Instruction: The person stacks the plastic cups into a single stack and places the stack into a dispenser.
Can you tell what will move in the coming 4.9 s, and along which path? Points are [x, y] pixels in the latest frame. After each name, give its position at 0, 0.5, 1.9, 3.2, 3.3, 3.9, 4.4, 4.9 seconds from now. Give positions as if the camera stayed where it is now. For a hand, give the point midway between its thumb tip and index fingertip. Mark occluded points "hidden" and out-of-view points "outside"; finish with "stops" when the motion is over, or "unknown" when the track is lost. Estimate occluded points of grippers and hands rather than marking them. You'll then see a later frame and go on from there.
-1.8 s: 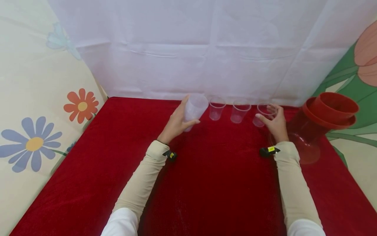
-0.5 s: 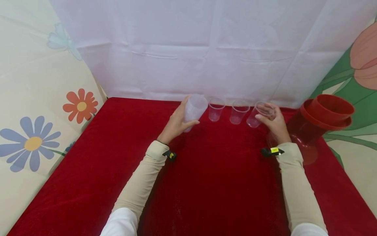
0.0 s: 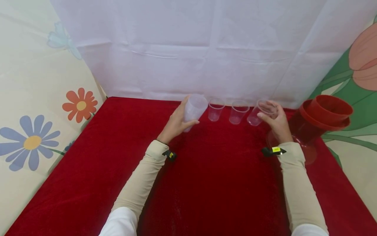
clear plastic cup: [261, 113] [262, 109] [259, 106] [254, 101] [253, 100] [251, 98] [248, 96] [246, 95]
right hand: [266, 108] [268, 104] [264, 99] [258, 93] [258, 93] [257, 89] [254, 87] [252, 86]

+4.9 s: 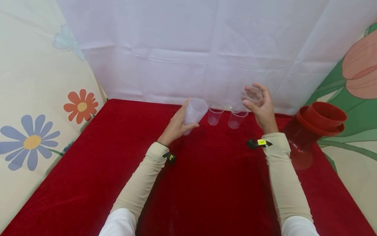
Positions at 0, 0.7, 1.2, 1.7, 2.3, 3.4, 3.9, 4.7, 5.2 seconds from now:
clear plastic cup: [245, 99] [240, 96] [236, 94] [231, 94] [224, 93] [209, 97] [205, 100] [202, 103] [200, 106]
right hand: [251, 91] [247, 87] [243, 85] [238, 85] [230, 84] [212, 88] [209, 92] [206, 95] [204, 98]

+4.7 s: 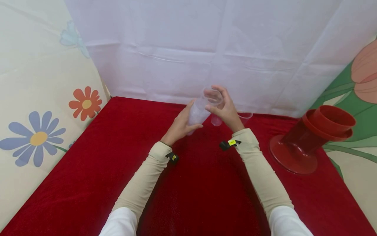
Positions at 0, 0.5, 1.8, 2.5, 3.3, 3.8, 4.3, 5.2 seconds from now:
clear plastic cup: [207, 104] [205, 106] [200, 111] [200, 113] hidden hidden hidden hidden
right hand: [211, 96] [208, 98] [206, 107] [206, 108] [212, 105] [217, 103] [220, 102] [229, 100]

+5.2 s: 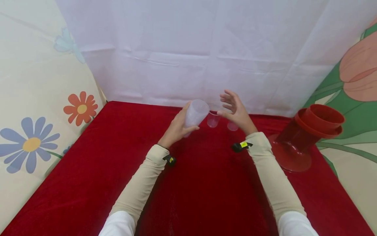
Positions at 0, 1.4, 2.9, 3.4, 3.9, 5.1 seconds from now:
right hand: [224, 101] [236, 100] [243, 102] [244, 103] [246, 105] [240, 112]

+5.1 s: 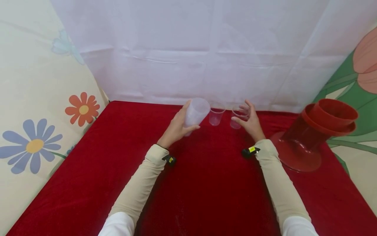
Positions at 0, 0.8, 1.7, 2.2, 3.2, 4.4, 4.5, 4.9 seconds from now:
clear plastic cup: [239, 118] [238, 118] [239, 116] [240, 112] [240, 108] [239, 104] stops
right hand: [243, 109] [242, 108] [243, 106] [244, 103] [243, 100] [242, 96] stops

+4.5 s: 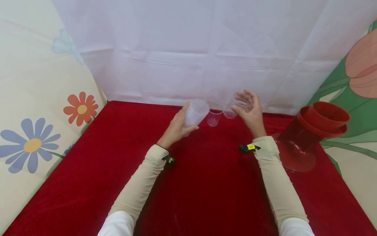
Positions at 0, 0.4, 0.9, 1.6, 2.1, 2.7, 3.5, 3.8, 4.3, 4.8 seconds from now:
clear plastic cup: [237, 106] [237, 103] [235, 101] [232, 99] [227, 97] [217, 98] [212, 98] [210, 97] [209, 99] [208, 102]
right hand: [241, 97] [241, 95] [239, 92] [237, 90] [232, 88] [222, 89] [216, 89] [215, 89] [212, 91] [211, 93]

